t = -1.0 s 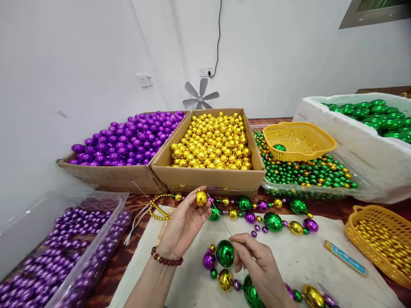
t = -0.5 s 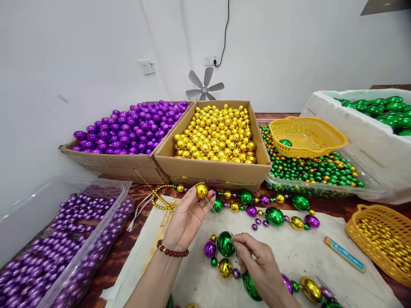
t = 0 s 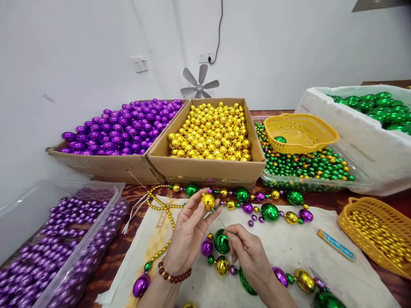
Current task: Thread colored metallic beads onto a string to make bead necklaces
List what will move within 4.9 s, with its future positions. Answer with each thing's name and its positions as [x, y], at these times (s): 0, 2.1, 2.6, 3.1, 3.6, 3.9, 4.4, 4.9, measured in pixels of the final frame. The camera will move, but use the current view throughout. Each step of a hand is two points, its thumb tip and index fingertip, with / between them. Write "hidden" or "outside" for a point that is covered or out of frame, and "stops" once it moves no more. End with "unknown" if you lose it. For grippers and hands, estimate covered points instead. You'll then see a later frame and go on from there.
green, purple and gold bead necklace: [247, 281] [282, 262] [251, 269] [251, 275] [252, 271] [254, 270] stops
large gold bead: [208, 201] [250, 229] [233, 226] [231, 225] [229, 212] [228, 209] [232, 222] [224, 219]
small green bead: hidden hidden [208, 191] [209, 192] [222, 202] hidden hidden hidden
long beading needle: [218, 219] [242, 217] [223, 214] [220, 211] [214, 193] [228, 184] [268, 191] [289, 188]
left hand: [203, 204]/[205, 189] [292, 164]/[295, 160] [206, 191]/[208, 186] [208, 191]/[207, 186] [220, 199]/[225, 195] [230, 192]/[234, 193] [245, 212]/[245, 218] [239, 211]/[239, 217]
right hand: [229, 233]/[224, 239] [257, 238]/[246, 244] [244, 237]/[237, 243] [242, 236]/[236, 241] [231, 218]/[233, 199] [244, 204]/[239, 197] [260, 195]/[256, 197] [274, 195]/[269, 200]

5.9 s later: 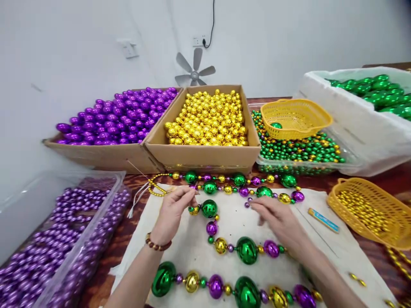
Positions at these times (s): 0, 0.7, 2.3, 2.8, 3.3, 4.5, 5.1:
green, purple and gold bead necklace: [247, 250] [215, 255] hidden [251, 251] [237, 253] [228, 253] [229, 254]
large gold bead: [194, 209] [187, 211] hidden [202, 215] [195, 219] stops
small green bead: [191, 209] hidden hidden [198, 221] [193, 227] hidden hidden
pink-handled thread snips: [314, 254] [314, 254] [314, 254] [324, 261] [253, 203] [182, 202] [182, 204]
left hand: [195, 192]/[198, 194] [145, 172]/[146, 170] unknown
right hand: [259, 206]/[252, 209] [189, 200]/[189, 206] [355, 258]/[350, 261] [329, 268]/[334, 273] [258, 208]/[254, 208] [183, 203]/[188, 208] [186, 206]/[187, 208]

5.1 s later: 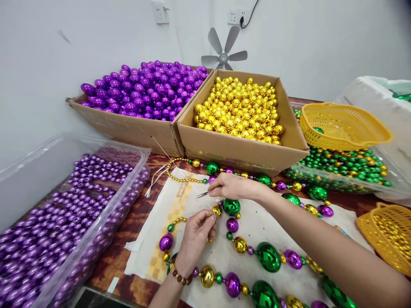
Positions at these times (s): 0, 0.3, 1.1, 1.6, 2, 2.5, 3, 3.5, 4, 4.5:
green, purple and gold bead necklace: [260, 256] [264, 255] [280, 257] [261, 256] [257, 255] [256, 252] [254, 251] [254, 254] [258, 252] [258, 252]
large gold bead: [216, 210] [218, 210] [227, 206] [224, 207] [216, 207] hidden hidden hidden hidden [218, 214]
small green bead: hidden hidden [228, 211] [221, 213] hidden hidden hidden hidden [216, 212] [215, 211]
pink-handled thread snips: [207, 193] [223, 191] [306, 225] [331, 243] stops
left hand: [217, 215]/[218, 223] [217, 214]/[219, 219] [226, 206]/[228, 210] [221, 205]/[221, 213] [210, 199]/[213, 202] [204, 200]/[207, 198] [202, 197]/[206, 196] [205, 199]/[204, 198] [205, 203]/[207, 204] [204, 200]/[208, 200]
right hand: [212, 196]/[212, 198] [229, 194]/[224, 194] [302, 225]/[295, 222] [220, 192]/[220, 198] [218, 194]/[219, 198] [210, 200]/[201, 199] [206, 199]/[202, 204] [210, 210]/[208, 215] [208, 205]/[201, 207] [204, 206]/[203, 209]

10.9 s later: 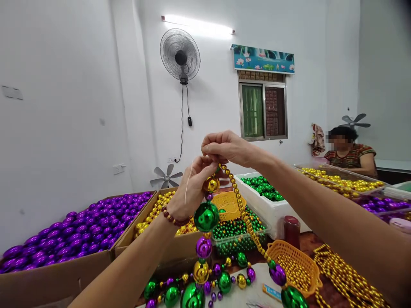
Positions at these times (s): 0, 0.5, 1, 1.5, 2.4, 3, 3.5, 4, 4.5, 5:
green, purple and gold bead necklace: [215, 248] [204, 301] outside outside outside outside outside outside outside outside
large gold bead: [212, 184] [191, 255] [170, 285] [166, 288] outside outside outside outside outside outside
left hand: [221, 163]/[222, 162] [206, 233]/[209, 233] [184, 261]/[181, 266] [179, 262]/[177, 268] [192, 293]/[188, 300] [185, 303]/[184, 307] [179, 307]/outside [180, 306]/outside [175, 292]/[173, 297] [179, 291]/[178, 295]
right hand: [206, 153]/[209, 157] [196, 225]/[198, 230] [191, 234]/[191, 240] [185, 292]/[178, 301] outside [186, 293]/[176, 302] [187, 295]/[181, 294] [178, 298]/[179, 305] [185, 298]/[185, 307] [177, 284]/[176, 288]

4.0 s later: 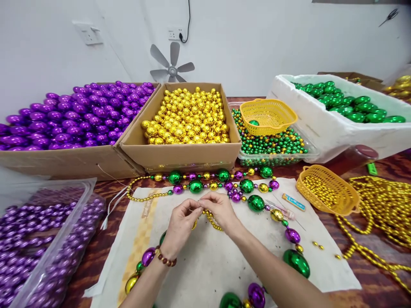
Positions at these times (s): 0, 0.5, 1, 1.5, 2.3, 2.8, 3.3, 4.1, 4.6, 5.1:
green, purple and gold bead necklace: [222, 255] [222, 251] [227, 243] [226, 246] [227, 247] stops
large gold bead: [193, 223] [189, 219] [187, 220] [189, 218] [187, 218] [187, 216] [188, 214] [187, 219] [190, 215] [187, 216]
small green bead: [200, 213] [197, 210] [194, 212] [196, 211] [191, 208] [192, 209] hidden hidden [194, 211] [189, 209]
left hand: [204, 207]/[201, 211] [197, 199]/[195, 199] [202, 198]/[200, 199] [201, 201]/[197, 203] [194, 198]/[195, 201] [193, 200]/[193, 200] [193, 199]/[190, 204] [194, 196]/[191, 199] [197, 202]/[190, 203] [191, 198]/[190, 201]
right hand: [201, 200]/[202, 204] [207, 198]/[207, 203] [198, 190]/[197, 192] [209, 207]/[205, 212] [199, 199]/[196, 201] [215, 185]/[214, 187] [208, 196]/[210, 196] [201, 183]/[195, 179] [201, 207]/[202, 211] [195, 199]/[193, 202]

